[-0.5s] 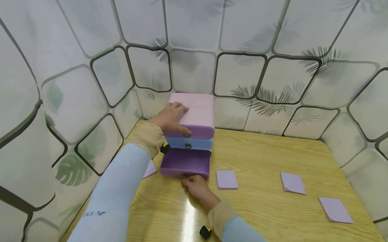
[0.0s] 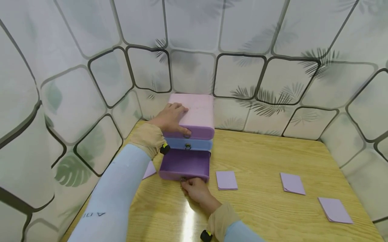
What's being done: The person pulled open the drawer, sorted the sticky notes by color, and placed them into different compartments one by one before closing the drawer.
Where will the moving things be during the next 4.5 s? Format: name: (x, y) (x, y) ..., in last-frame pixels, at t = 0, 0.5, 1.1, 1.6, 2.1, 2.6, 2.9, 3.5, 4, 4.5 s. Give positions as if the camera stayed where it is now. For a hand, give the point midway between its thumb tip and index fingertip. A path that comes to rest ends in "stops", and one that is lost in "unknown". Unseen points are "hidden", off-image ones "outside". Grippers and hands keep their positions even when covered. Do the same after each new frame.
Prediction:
left hand: (189, 121) (189, 120) (169, 123) (150, 147) (148, 164) (147, 171) (147, 171) (148, 171) (148, 168) (145, 158)
right hand: (184, 187) (183, 189) (202, 192) (213, 177) (207, 177) stops

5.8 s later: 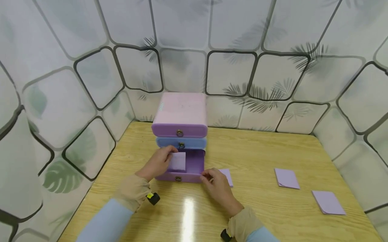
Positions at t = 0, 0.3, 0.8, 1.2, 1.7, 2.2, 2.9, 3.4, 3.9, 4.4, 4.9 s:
lilac sticky note pad: (177, 161) (180, 163) (181, 166) (183, 167) (184, 168) (185, 169) (182, 169) stops
left hand: (175, 153) (178, 155) (180, 159) (178, 162) (181, 162) (181, 163) (179, 162) (164, 164) (161, 170) (160, 173) (158, 174)

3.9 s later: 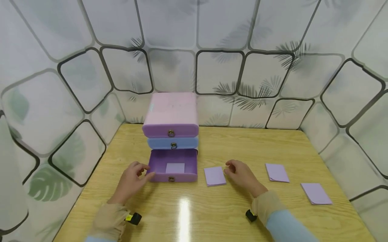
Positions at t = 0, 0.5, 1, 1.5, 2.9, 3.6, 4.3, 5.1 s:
lilac sticky note pad: (215, 176) (215, 176) (213, 176) (214, 177) (210, 165) (186, 160) (176, 163) (173, 165)
right hand: (224, 167) (220, 166) (217, 169) (218, 171) (218, 156) (195, 151) (182, 155) (179, 158)

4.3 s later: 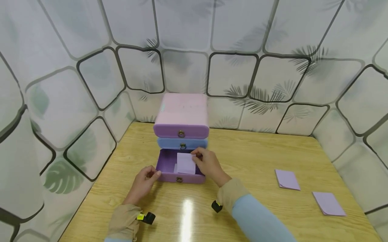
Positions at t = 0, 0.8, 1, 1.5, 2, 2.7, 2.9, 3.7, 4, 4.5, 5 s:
right hand: (192, 155) (188, 158) (188, 160) (188, 162) (190, 164) (189, 164) (188, 162) (233, 155) (260, 151) (285, 159) (287, 171)

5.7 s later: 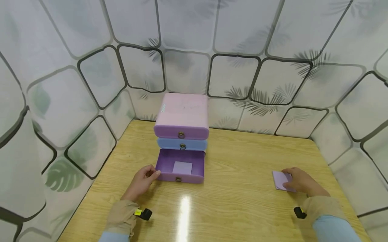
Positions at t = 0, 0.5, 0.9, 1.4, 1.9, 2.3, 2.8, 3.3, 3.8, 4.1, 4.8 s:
lilac sticky note pad: (283, 181) (283, 181) (283, 182) (283, 181) (283, 181) (284, 181) (280, 178) (264, 167) (254, 163) (247, 163) (205, 157)
right hand: (282, 178) (282, 178) (282, 178) (282, 178) (282, 178) (283, 178) (279, 170) (264, 159) (256, 155) (251, 157) (212, 153)

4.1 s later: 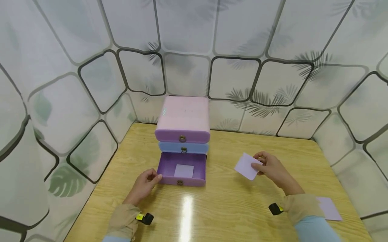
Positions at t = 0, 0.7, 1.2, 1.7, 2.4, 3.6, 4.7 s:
lilac sticky note pad: (248, 166) (207, 161) (190, 163) (184, 167) stops
right hand: (252, 160) (213, 156) (195, 157) (188, 161) (189, 162) (188, 166) (233, 167)

